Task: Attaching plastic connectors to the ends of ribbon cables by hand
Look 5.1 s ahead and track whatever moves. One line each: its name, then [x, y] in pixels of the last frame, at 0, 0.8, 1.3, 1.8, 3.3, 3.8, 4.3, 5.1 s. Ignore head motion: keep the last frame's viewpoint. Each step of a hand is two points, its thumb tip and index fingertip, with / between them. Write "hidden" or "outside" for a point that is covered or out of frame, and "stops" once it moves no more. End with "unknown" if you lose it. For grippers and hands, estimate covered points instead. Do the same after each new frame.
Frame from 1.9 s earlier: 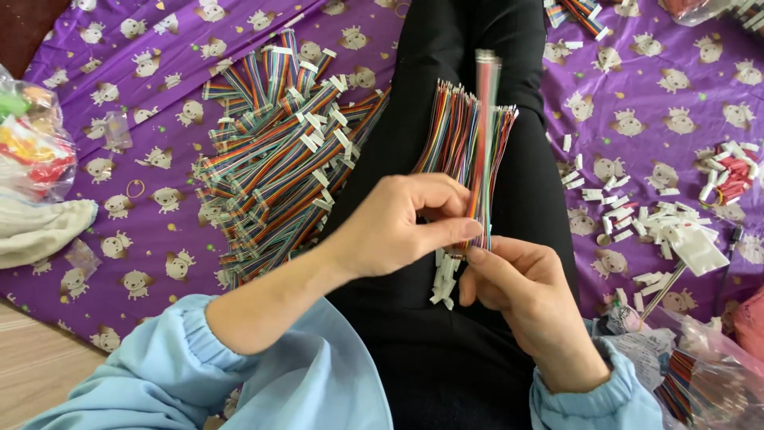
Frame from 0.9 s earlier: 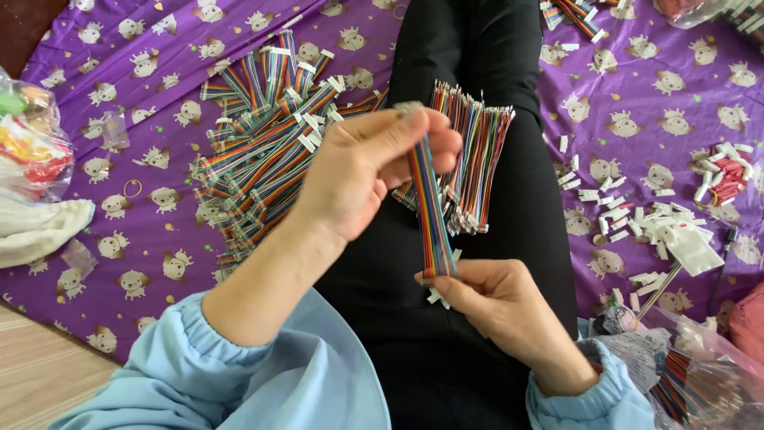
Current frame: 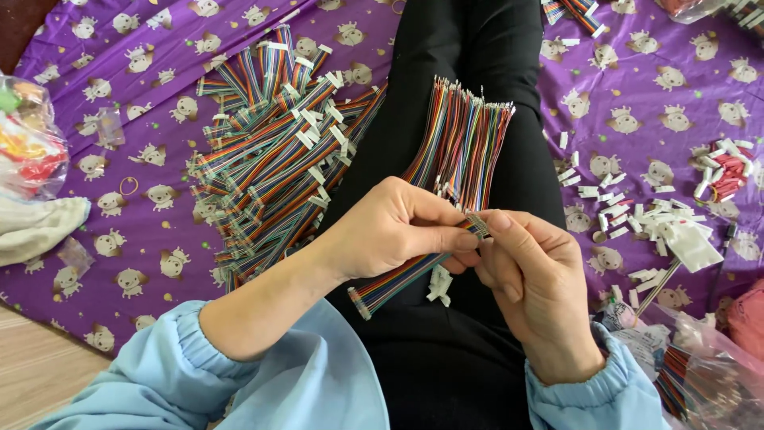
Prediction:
rainbow ribbon cable: [415, 268] [401, 262] [402, 283] [402, 291] [376, 284] [371, 284] [374, 285] [374, 267]
white plastic connector: hidden [483, 238] [468, 248] [464, 268] [464, 276] [460, 274] [457, 269] [460, 267]
left hand: [475, 241]/[482, 245] [456, 242]/[455, 258] [461, 275]/[459, 286] [459, 289]/[460, 299] [443, 292]/[432, 299] [441, 284]/[431, 292] [445, 282]/[430, 291] [443, 270]/[427, 287]
right hand: [497, 218]/[473, 221] [490, 239]/[473, 208] [471, 262]/[463, 234] [467, 281]/[447, 254] [473, 276]/[455, 259] [467, 278]/[454, 260] [455, 272]/[451, 261] [458, 272]/[457, 263]

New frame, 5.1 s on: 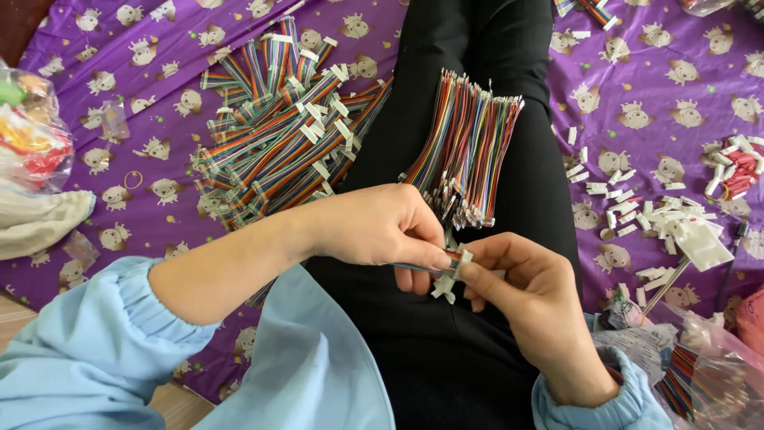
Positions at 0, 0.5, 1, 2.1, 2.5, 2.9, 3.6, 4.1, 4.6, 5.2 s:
rainbow ribbon cable: [376, 263] [387, 262] [402, 253] [414, 247] [389, 248] [398, 233] [319, 153] hidden hidden hidden
white plastic connector: [463, 263] [466, 264] [468, 259] [471, 251] [465, 250] [481, 241] [386, 147] hidden hidden hidden
rainbow ribbon cable: hidden hidden hidden hidden hidden hidden hidden [532, 135] [517, 139] [453, 161]
left hand: [446, 266]/[429, 283] [457, 243]/[432, 266] [453, 260]/[413, 276] [453, 253]/[432, 260] [449, 247]/[423, 256] [460, 241]/[454, 239] [364, 160]/[362, 160] [475, 217]/[486, 206] [493, 214]/[465, 243] [467, 152]/[481, 162]
right hand: [461, 268]/[460, 260] [465, 266]/[463, 259] [466, 263]/[466, 255] [473, 250]/[470, 247] [468, 247]/[465, 244] [487, 240]/[481, 238] [481, 216]/[487, 215] [558, 220]/[561, 240] [476, 234]/[489, 276] [455, 247]/[455, 266]

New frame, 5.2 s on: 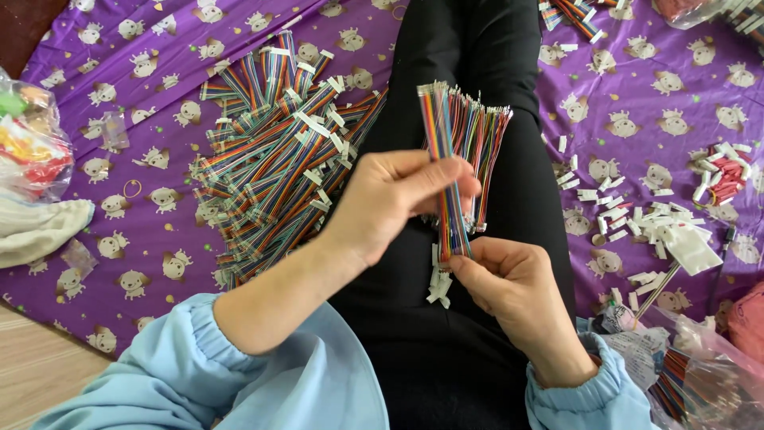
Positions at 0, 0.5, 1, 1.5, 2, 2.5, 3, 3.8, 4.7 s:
rainbow ribbon cable: [445, 174] [433, 185] [429, 255] [431, 258] [423, 250] [412, 248] [396, 257] [382, 271] [375, 268]
white plastic connector: hidden hidden hidden hidden hidden [487, 222] [466, 235] [468, 257] [465, 264]
left hand: [458, 167]/[473, 175] [435, 110]/[452, 112] [487, 224]/[489, 236] [485, 231]/[491, 236] [482, 221]/[480, 230] [467, 222]/[466, 234] [454, 245]/[450, 257] [450, 274]/[444, 284] [446, 273]/[439, 281]
right hand: [449, 258]/[449, 276] [437, 268]/[422, 273] [503, 189]/[475, 197] [502, 198]/[478, 210] [506, 195]/[474, 207] [494, 225]/[482, 178] [472, 257]/[468, 245] [474, 259]/[459, 251] [472, 266]/[458, 253]

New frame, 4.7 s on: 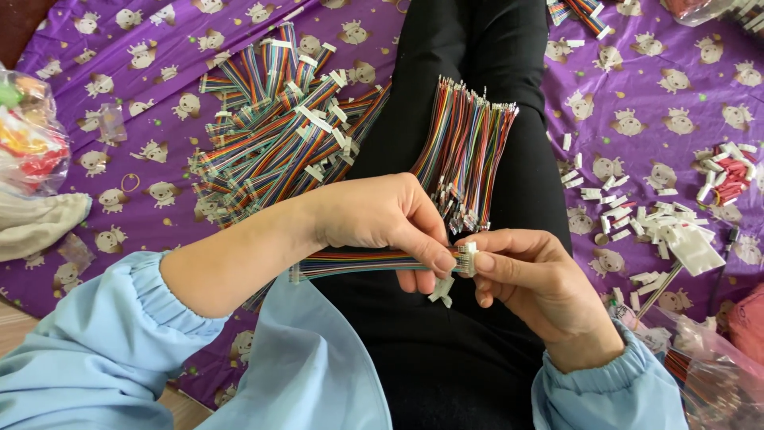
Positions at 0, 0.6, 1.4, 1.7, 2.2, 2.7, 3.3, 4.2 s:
rainbow ribbon cable: [380, 263] [376, 265] [374, 269] [371, 271] [373, 269] [384, 255] [392, 249] [396, 252]
left hand: [452, 268]/[444, 277] [448, 272]/[439, 279] [447, 277]/[430, 280] [442, 271]/[431, 278] [449, 270]/[432, 275] [443, 251]/[430, 273] [456, 233]/[442, 251] [453, 255]/[425, 274]
right hand: [477, 261]/[463, 248] [477, 264]/[462, 251] [471, 265]/[456, 253] [463, 261]/[453, 253] [457, 259]/[452, 249] [464, 251]/[464, 246] [474, 247]/[469, 246] [461, 256]/[466, 257]

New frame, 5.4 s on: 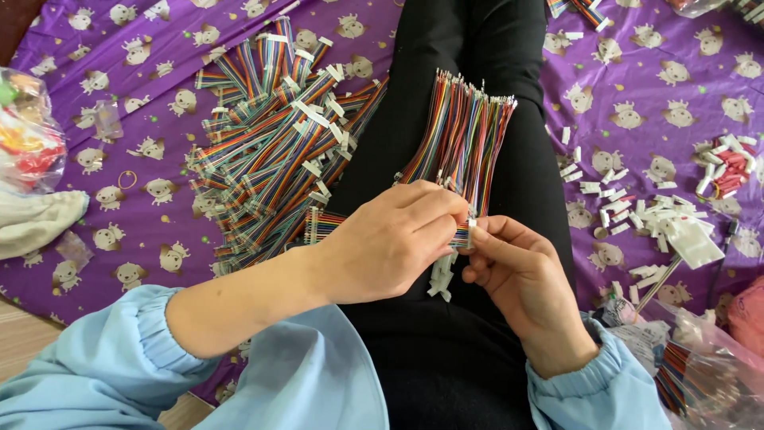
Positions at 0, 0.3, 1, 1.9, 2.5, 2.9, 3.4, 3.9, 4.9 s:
rainbow ribbon cable: [389, 231] [375, 208] [244, 123] stops
white plastic connector: [470, 233] [453, 214] [295, 110] stops
handful of white plastic connectors: [442, 272] [442, 272] hidden [511, 256] [519, 264] [508, 264] [509, 244] [507, 283] [504, 266]
left hand: [452, 244]/[453, 234] [434, 226]/[434, 219] [424, 198]/[429, 185] [474, 190]/[479, 181] [470, 192]/[478, 181] [486, 188]/[489, 189] [480, 188]/[477, 185] [489, 230]/[515, 227] [490, 213]/[496, 213]
right hand: [475, 233]/[474, 236] [476, 231]/[463, 231] [422, 284]/[434, 270] [527, 217]/[500, 223] [516, 210]/[497, 202] [494, 214]/[483, 207] [489, 191]/[487, 204] [495, 238]/[497, 263] [463, 243]/[465, 271]

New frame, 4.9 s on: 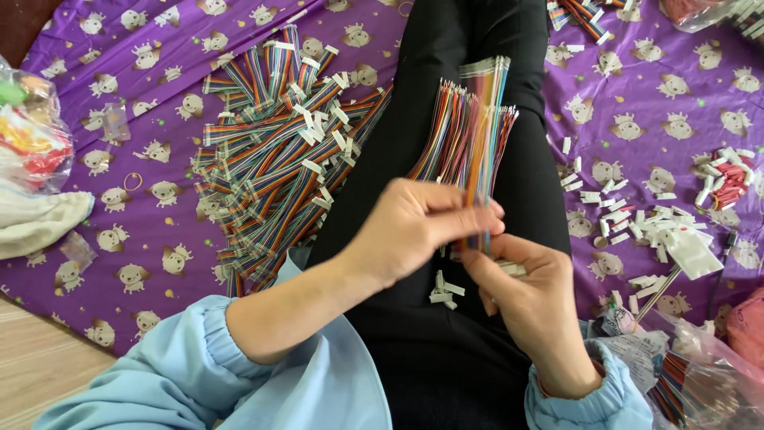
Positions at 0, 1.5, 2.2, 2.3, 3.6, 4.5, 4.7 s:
handful of white plastic connectors: [511, 269] [501, 279] [509, 305] [528, 281] [526, 250] [528, 266] [528, 267]
rainbow ribbon cable: [480, 158] [442, 180] [444, 206] [452, 228] [439, 269] [431, 259] [432, 262]
left hand: [494, 218]/[500, 219] [432, 109]/[452, 109] [473, 159]/[485, 168] [492, 186]/[498, 196] [495, 237]/[498, 251] [483, 235]/[490, 242] [484, 236]/[490, 243]
right hand: [467, 248]/[468, 275] [453, 266]/[448, 279] [469, 257]/[455, 259] [500, 219]/[488, 255] [509, 200]/[491, 211] [514, 204]/[527, 260] [508, 207]/[528, 255]

